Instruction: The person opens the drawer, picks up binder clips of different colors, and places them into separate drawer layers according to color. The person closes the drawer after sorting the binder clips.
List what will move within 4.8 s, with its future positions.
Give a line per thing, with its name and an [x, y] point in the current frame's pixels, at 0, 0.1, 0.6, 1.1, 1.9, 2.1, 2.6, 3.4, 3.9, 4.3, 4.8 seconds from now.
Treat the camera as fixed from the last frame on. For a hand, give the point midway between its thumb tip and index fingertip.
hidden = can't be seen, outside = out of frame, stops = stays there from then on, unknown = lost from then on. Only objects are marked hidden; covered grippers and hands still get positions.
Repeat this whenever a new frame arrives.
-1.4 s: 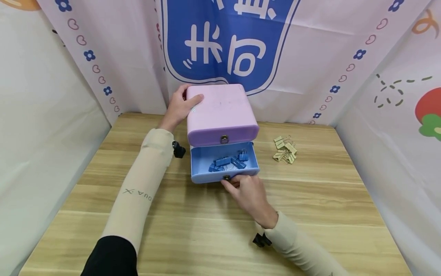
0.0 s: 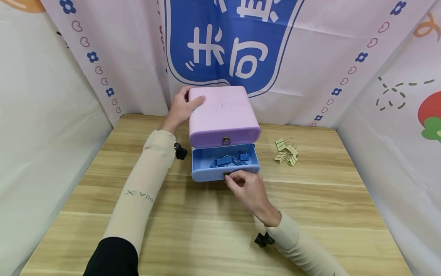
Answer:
blue drawer: [225, 163] [225, 163] [224, 159] [224, 156] [223, 154] [219, 155] [219, 155] [219, 155] [219, 155] [219, 155] hidden
purple drawer: [225, 137] [225, 137] [225, 137] [225, 137] [225, 137] [225, 137] [225, 137] [225, 138] [225, 139] [226, 143] [227, 150]
right hand: [220, 179] [220, 178] [219, 169] [219, 161] [219, 156] [220, 154] [220, 146] [218, 144] [218, 146] [220, 154] [222, 165]

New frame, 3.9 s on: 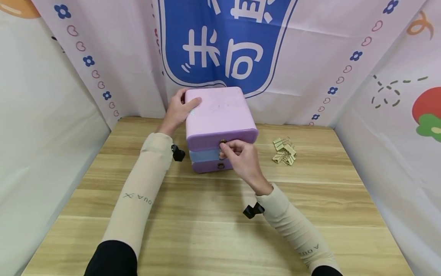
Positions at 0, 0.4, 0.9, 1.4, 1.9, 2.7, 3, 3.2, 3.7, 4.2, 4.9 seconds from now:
purple drawer: [222, 140] [223, 144] [224, 150] stops
right hand: [215, 147] [216, 155] [219, 166] [221, 174] [222, 180] [269, 161] [276, 157] [276, 156] [276, 157] [276, 155] [277, 152]

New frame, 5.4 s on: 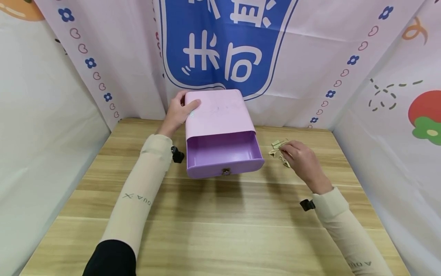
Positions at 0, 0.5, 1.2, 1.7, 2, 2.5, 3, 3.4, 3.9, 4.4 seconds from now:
bunch of yellow binder clips: [274, 153] [274, 146] [258, 139] [242, 148] [240, 152] [237, 156] stops
right hand: [274, 150] [275, 144] [260, 139] [240, 143] [236, 145] [246, 141] [264, 139] [271, 141] [278, 145] [281, 151]

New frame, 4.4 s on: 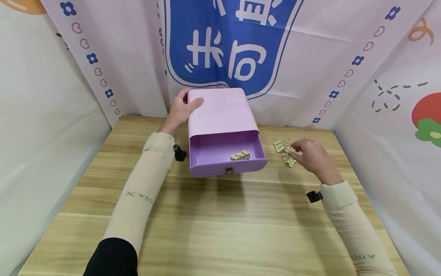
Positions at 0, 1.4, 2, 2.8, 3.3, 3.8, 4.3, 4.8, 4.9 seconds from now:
bunch of yellow binder clips: [289, 161] [288, 161] [289, 160] [288, 153] [284, 149] [280, 145] [273, 140] [262, 142] [259, 143]
right hand: [284, 151] [282, 161] [287, 158] [284, 150] [281, 146] [277, 141] [271, 136] [260, 138] [256, 138]

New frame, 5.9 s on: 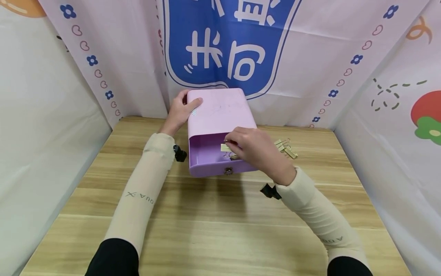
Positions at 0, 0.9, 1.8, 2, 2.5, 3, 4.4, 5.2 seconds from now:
right hand: [221, 143] [220, 142] [260, 132] [266, 133] [279, 136] [284, 142] [283, 152] [289, 148]

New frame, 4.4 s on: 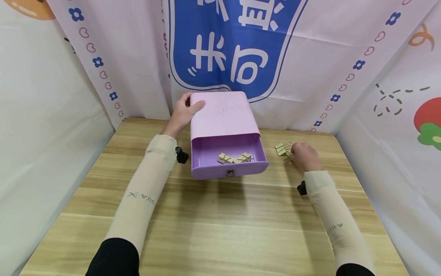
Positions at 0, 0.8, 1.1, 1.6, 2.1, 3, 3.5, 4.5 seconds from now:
bunch of yellow binder clips: [290, 155] [294, 153] [292, 153] [290, 153] [282, 152] [277, 146] [259, 144] [231, 149]
right hand: [285, 156] [291, 152] [294, 150] [285, 148] [281, 149] [275, 145] [257, 143] [227, 145]

